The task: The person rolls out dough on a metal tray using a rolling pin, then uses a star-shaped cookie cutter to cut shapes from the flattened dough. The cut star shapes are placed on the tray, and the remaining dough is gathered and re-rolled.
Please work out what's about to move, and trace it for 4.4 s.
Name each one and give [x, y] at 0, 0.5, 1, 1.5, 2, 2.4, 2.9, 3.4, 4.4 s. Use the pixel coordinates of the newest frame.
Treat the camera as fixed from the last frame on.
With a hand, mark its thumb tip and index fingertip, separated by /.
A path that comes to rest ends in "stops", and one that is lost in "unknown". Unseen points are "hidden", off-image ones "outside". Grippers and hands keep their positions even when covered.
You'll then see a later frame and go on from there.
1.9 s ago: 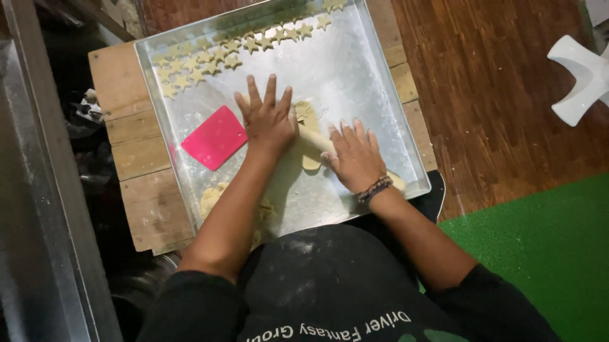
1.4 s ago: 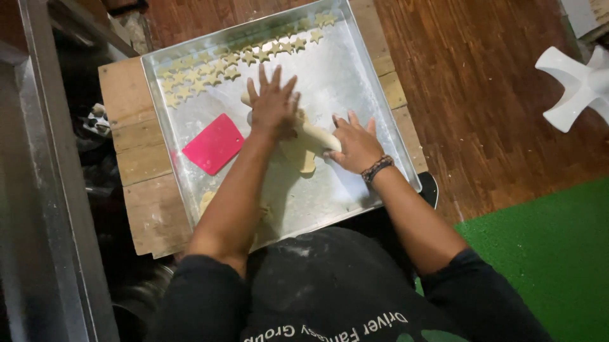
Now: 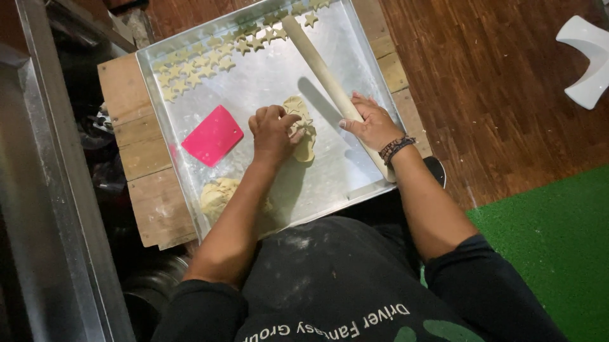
left hand: [300, 131]/[298, 121] [297, 131]/[297, 122] [299, 139]/[286, 106] [295, 133]/[294, 120] [295, 134]/[295, 118] [284, 142]/[275, 128] [294, 135]/[292, 133] [295, 135]/[290, 129] [299, 137]/[296, 112]

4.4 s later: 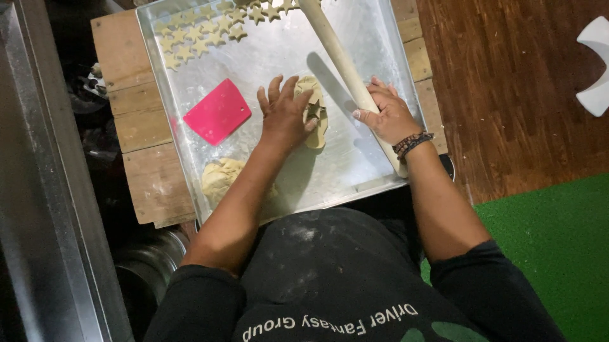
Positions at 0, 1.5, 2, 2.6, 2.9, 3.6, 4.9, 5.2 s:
wooden rolling pin: [354, 84] [324, 112] [326, 106] [326, 105] [323, 116] [352, 95] [348, 100] [347, 100]
star-shaped metal cookie cutter: [315, 111] hidden [315, 112] [315, 112] [315, 111] [316, 110] [302, 125] [301, 121]
left hand: [311, 123]/[310, 95] [324, 65]/[316, 48] [321, 53]/[314, 36] [320, 54]/[314, 39] [315, 74]/[306, 56] [313, 120]/[307, 115] [292, 130]/[293, 117] [292, 129]/[297, 116]
right hand: [350, 115]/[358, 106] [333, 132]/[338, 113] [340, 118]/[350, 83] [338, 122]/[347, 80] [330, 140]/[329, 105] [353, 121]/[357, 108] [349, 126]/[353, 111] [349, 125]/[353, 111]

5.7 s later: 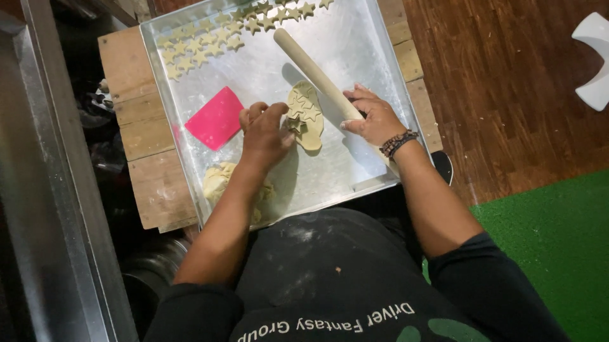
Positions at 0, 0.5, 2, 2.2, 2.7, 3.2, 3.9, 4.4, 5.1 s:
wooden rolling pin: [340, 102] [339, 102] [338, 104] [336, 104] [313, 131] [315, 122] [321, 127] [322, 124] [321, 130]
left hand: [289, 138]/[287, 113] [288, 133]/[290, 113] [286, 132]/[289, 110] [288, 133]/[288, 109] [286, 90]/[280, 80] [294, 86]/[287, 68] [290, 98]/[282, 74] [292, 95]/[286, 71] [285, 105]/[284, 83]
right hand: [343, 127]/[346, 114] [342, 128]/[345, 114] [342, 128]/[343, 113] [342, 129]/[342, 113] [332, 152]/[325, 133] [327, 136]/[331, 109] [325, 132]/[333, 105] [331, 119]/[338, 98] [328, 129]/[337, 105]

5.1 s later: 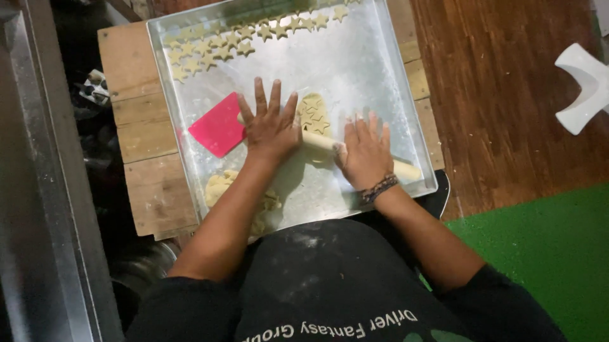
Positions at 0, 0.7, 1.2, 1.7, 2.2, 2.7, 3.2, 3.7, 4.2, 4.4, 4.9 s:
wooden rolling pin: [329, 145] [330, 148] [365, 108] stops
star-shaped metal cookie cutter: [304, 130] [304, 130] [307, 138] [306, 136] [316, 151] stops
left hand: [296, 118]/[295, 96] [304, 120]/[295, 94] [301, 148]/[302, 133] [295, 142]/[298, 126] [307, 149]/[311, 139] [305, 150]/[312, 138] [305, 150]/[312, 138] [306, 149]/[310, 139] [307, 151]/[310, 141] [307, 151]/[310, 141] [275, 144]/[277, 120]
right hand: [337, 145]/[346, 122] [328, 162]/[341, 143] [365, 125]/[377, 130] [370, 121]/[379, 130] [368, 120]/[379, 130] [368, 120]/[377, 128] [367, 121]/[376, 128] [368, 120]/[377, 129] [369, 121]/[378, 127] [369, 121]/[377, 127] [368, 122]/[377, 133]

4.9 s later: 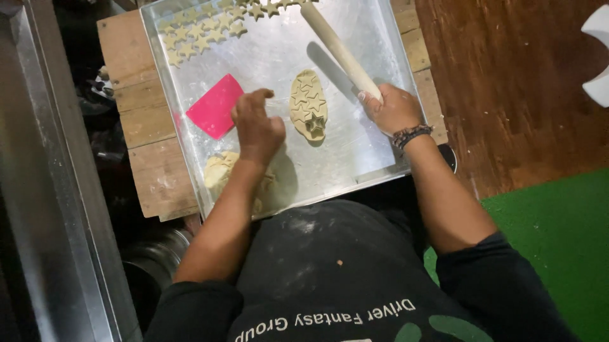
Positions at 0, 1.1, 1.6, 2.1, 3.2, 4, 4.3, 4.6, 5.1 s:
wooden rolling pin: [360, 77] [339, 97] [337, 122] [337, 120] [333, 125] [335, 120] [333, 126] [338, 117] [340, 115]
left hand: [271, 123]/[270, 98] [307, 128]/[308, 112] [274, 80]/[277, 77] [306, 82]/[297, 70] [303, 99]/[298, 68] [309, 85]/[305, 55] [300, 101]/[296, 75] [312, 73]/[306, 47] [239, 76]/[224, 49]
right hand: [362, 94]/[373, 105] [345, 112]/[359, 116] [341, 132]/[348, 129] [340, 121]/[352, 122] [335, 125]/[345, 102] [344, 109]/[354, 89] [337, 121]/[349, 97] [352, 99]/[359, 81] [340, 114]/[352, 120]

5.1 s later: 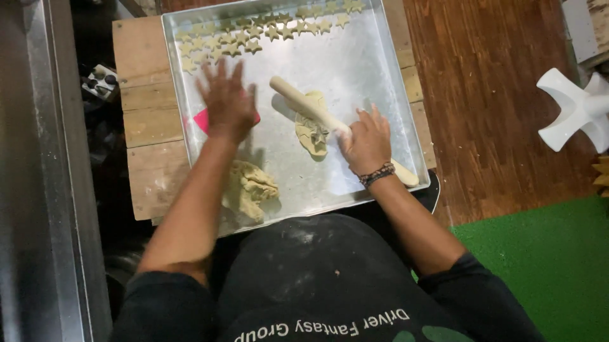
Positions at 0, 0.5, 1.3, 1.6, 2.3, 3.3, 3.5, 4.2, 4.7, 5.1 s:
wooden rolling pin: [344, 132] [346, 128] [369, 104] stops
star-shaped metal cookie cutter: [320, 138] [320, 138] [317, 140] [332, 139] [337, 114] [339, 136] [321, 136] stops
left hand: [253, 86]/[242, 60] [198, 98]/[181, 78] [173, 118]/[155, 108] [174, 118]/[157, 111] [175, 116]/[157, 110] [165, 115]/[154, 109] stops
right hand: [342, 131]/[352, 138] [343, 138]/[353, 129] [317, 147]/[318, 130] [335, 135]/[333, 120] [338, 114]/[335, 105] [338, 139]/[338, 130] [321, 142]/[320, 128] [322, 141]/[319, 135] stops

